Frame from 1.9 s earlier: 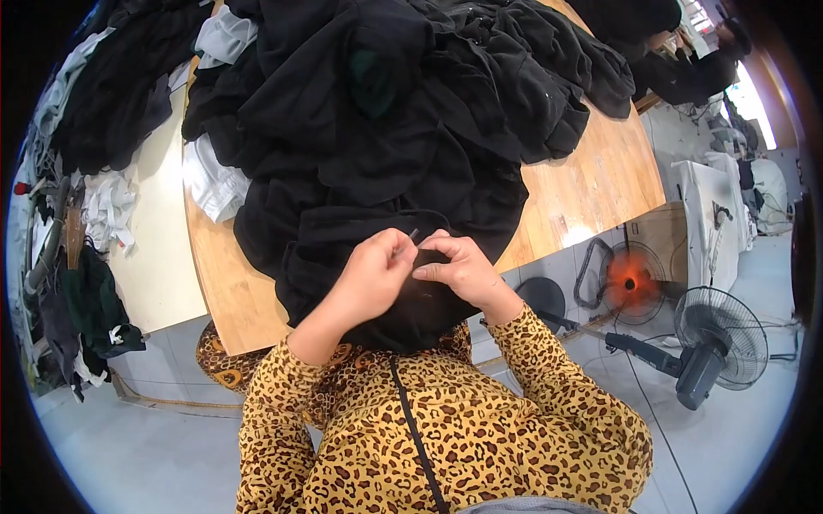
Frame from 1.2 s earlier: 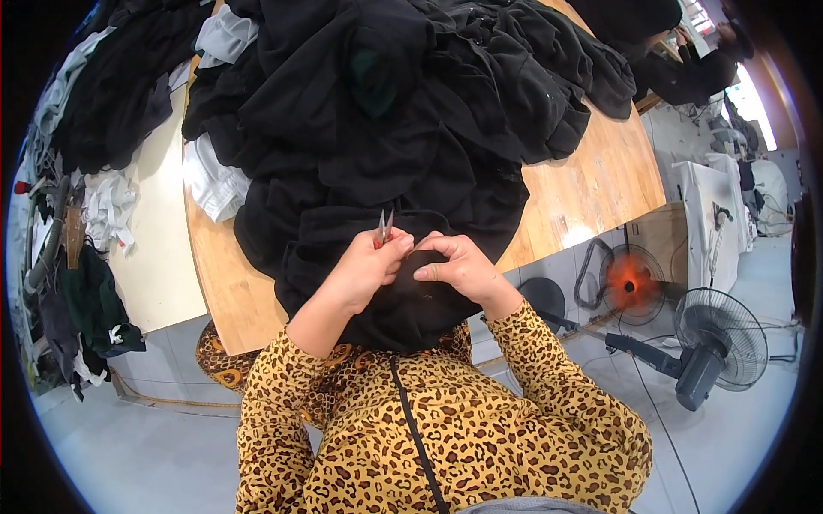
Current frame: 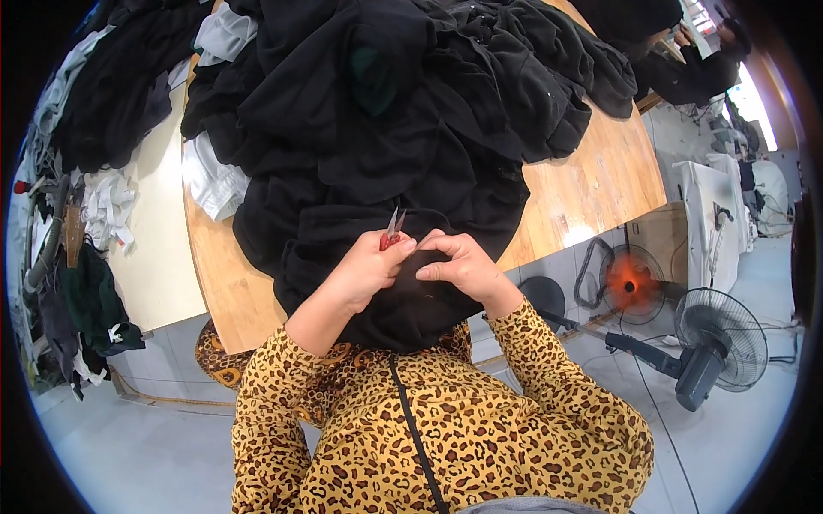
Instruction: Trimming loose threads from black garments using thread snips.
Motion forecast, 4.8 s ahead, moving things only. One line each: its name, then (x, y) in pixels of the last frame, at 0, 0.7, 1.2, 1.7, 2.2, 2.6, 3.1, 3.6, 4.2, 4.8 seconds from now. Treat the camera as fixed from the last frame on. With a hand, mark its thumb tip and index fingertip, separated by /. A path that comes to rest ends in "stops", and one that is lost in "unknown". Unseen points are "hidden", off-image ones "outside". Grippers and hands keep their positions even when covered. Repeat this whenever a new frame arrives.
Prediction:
red-handled thread snips: (392, 233) (388, 245) (398, 256) (396, 252) (393, 252) (391, 251) (374, 259) (378, 262) (394, 248) (427, 259)
left hand: (412, 242)/(409, 254) (390, 256)/(385, 233) (402, 271)/(395, 243) (402, 269)/(398, 244) (397, 226)/(396, 232) (414, 272)/(415, 230) (411, 272)/(412, 240) (412, 261)/(406, 243) (418, 253)/(415, 237) (414, 253)/(421, 243)
right hand: (416, 278)/(410, 257) (428, 262)/(419, 248) (427, 273)/(414, 255) (424, 277)/(413, 263) (421, 277)/(412, 257) (429, 275)/(421, 255) (428, 276)/(425, 240) (427, 255)/(424, 242) (423, 260)/(421, 253) (420, 259)/(416, 252)

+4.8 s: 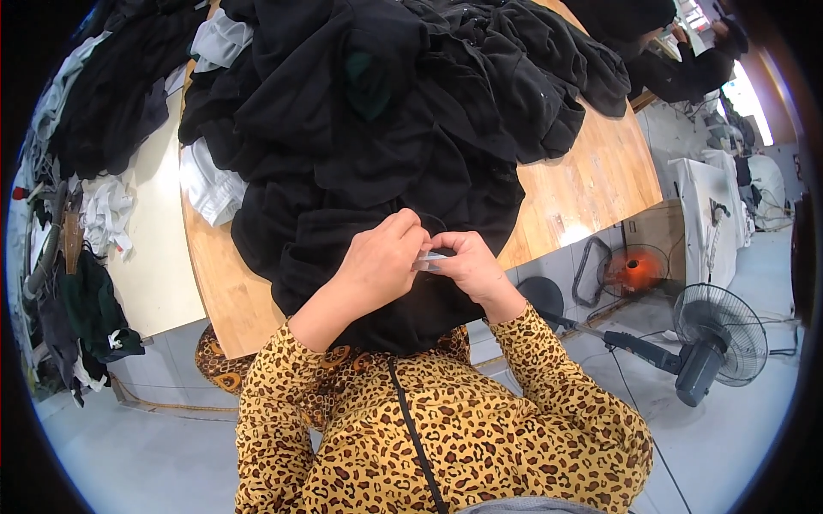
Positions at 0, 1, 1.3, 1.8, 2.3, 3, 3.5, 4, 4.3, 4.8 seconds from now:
red-handled thread snips: (426, 260) (378, 262) (364, 255) (427, 261) (388, 268) (377, 265) (396, 263) (390, 252) (383, 250) (378, 235)
left hand: (413, 254)/(419, 244) (407, 277)/(401, 240) (394, 267)/(393, 241) (423, 260)/(421, 255) (409, 287)/(410, 242) (400, 278)/(404, 243) (423, 274)/(418, 238) (403, 264)/(403, 248) (410, 273)/(409, 266) (404, 240)/(403, 247)
right hand: (419, 259)/(415, 254) (429, 263)/(430, 247) (427, 273)/(425, 235) (432, 274)/(416, 222) (445, 263)/(432, 220) (424, 271)/(418, 244) (428, 255)/(433, 247) (417, 278)/(418, 249) (418, 270)/(423, 254) (420, 271)/(424, 253)

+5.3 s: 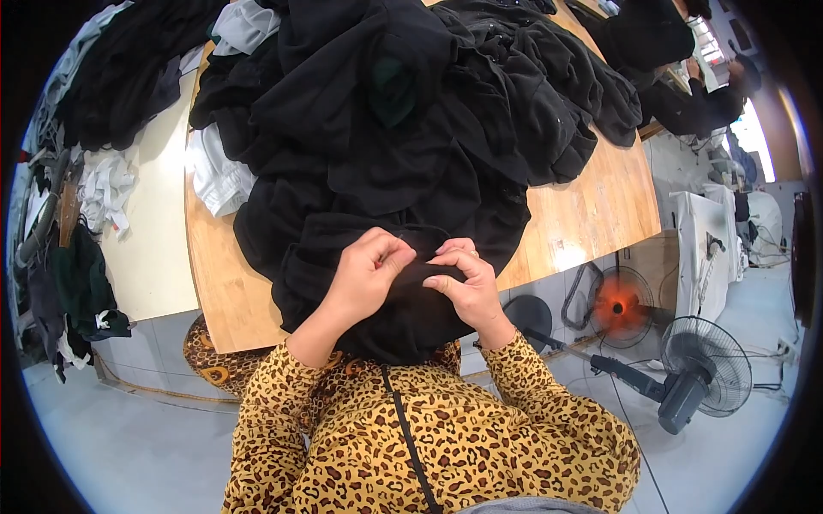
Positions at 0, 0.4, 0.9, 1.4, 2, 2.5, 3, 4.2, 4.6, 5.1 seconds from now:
red-handled thread snips: (399, 266) (411, 286) (422, 277) (383, 232) (389, 248) (394, 262) (393, 260) (405, 255) (416, 279) (384, 268)
left hand: (410, 255)/(407, 252) (411, 277)/(416, 265) (415, 280)/(410, 271) (409, 251)/(409, 258) (406, 246)/(400, 251) (420, 275)/(420, 263) (419, 273)/(418, 265) (404, 278)/(404, 232) (419, 292)/(408, 262) (418, 298)/(421, 254)
right hand: (424, 285)/(431, 266) (424, 285)/(436, 267) (426, 286)/(435, 269) (429, 280)/(440, 266) (427, 275)/(438, 260) (432, 270)/(429, 264) (422, 271)/(423, 262) (428, 278)/(435, 258) (429, 280)/(431, 263) (427, 302)/(427, 263)

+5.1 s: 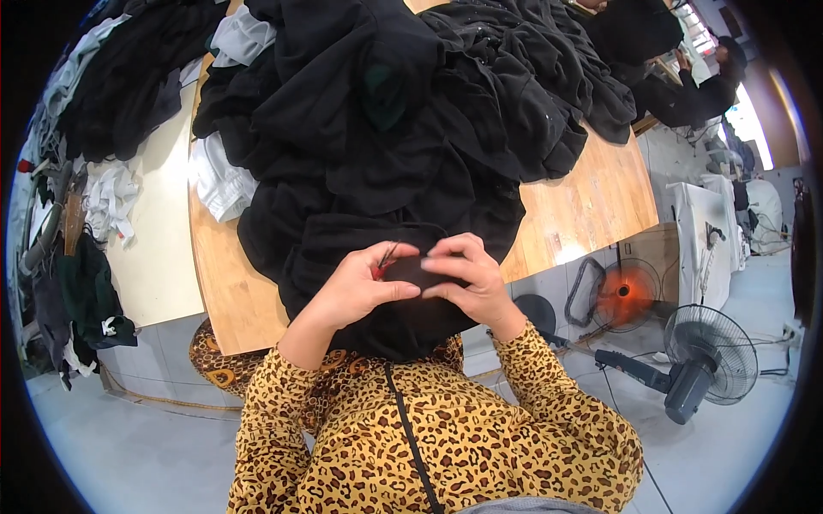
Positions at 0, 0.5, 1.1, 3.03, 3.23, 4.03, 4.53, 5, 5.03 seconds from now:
red-handled thread snips: (383, 263) (346, 269) (334, 283) (382, 266) (381, 269) (388, 259) (371, 255) (401, 252) (401, 252)
left hand: (416, 291)/(418, 249) (387, 300)/(390, 240) (377, 309)/(369, 239) (412, 279)/(407, 279) (409, 278)/(406, 276) (410, 266)/(407, 271) (402, 261)/(403, 263) (420, 258)/(414, 256) (420, 257)/(413, 255)
right hand: (426, 296)/(424, 257) (477, 222)/(447, 231) (535, 251)/(494, 234) (430, 294)/(421, 278) (426, 291)/(419, 274) (417, 290)/(412, 274) (429, 287)/(419, 271) (424, 271)/(420, 260) (424, 268)/(422, 257)

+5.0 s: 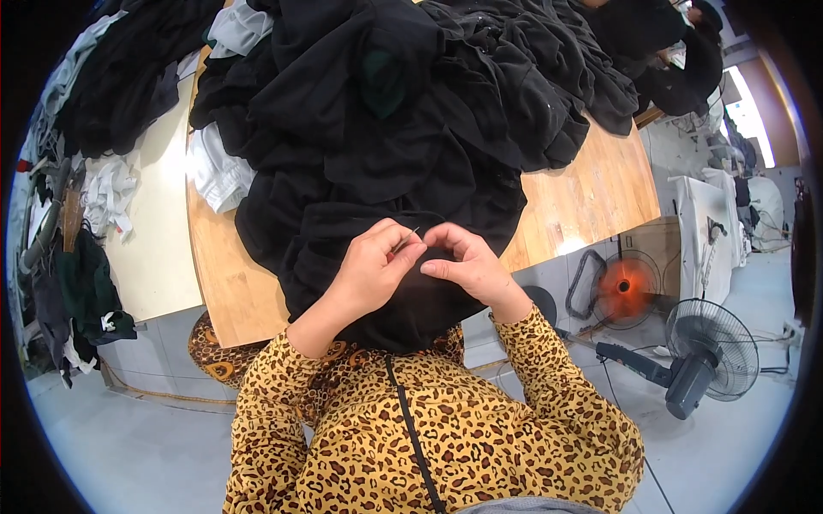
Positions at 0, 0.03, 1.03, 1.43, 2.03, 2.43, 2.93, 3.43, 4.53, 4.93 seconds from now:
red-handled thread snips: (401, 243) (401, 243) (397, 213) (403, 227) (407, 226) (395, 227) (386, 240) (377, 249) stops
left hand: (420, 249)/(414, 246) (420, 248)/(413, 246) (406, 228)/(400, 198) (403, 239)/(398, 217) (406, 239)/(404, 217) (424, 258)/(419, 207) (415, 267)/(410, 238) (407, 273)/(401, 243) (408, 264)/(405, 252) (414, 279)/(411, 253)
right hand: (424, 262)/(420, 250) (424, 259)/(422, 247) (434, 219)/(432, 216) (435, 216)/(433, 215) unknown

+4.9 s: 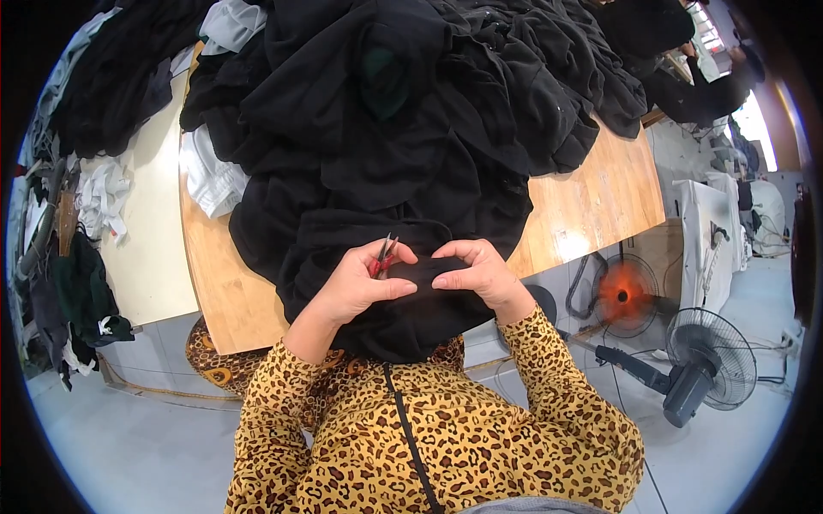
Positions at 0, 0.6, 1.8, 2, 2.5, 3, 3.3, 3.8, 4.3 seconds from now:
red-handled thread snips: (382, 260) (388, 270) (383, 238) (382, 233) (421, 276) (396, 232) (406, 259) stops
left hand: (414, 290)/(411, 263) (419, 278)/(420, 257) (423, 236)/(418, 241) (412, 241)/(413, 236) (416, 261)/(423, 256) (423, 244)/(419, 223) (412, 277)/(414, 241) (414, 276)/(407, 248) (419, 278)/(413, 251)
right hand: (436, 282)/(428, 262) (444, 253)/(433, 252) (439, 245)/(430, 248) (446, 241)/(436, 242) (438, 245)/(428, 250) (446, 237)/(437, 239) (448, 236)/(438, 237) (446, 240)/(436, 246) (444, 242)/(432, 247)

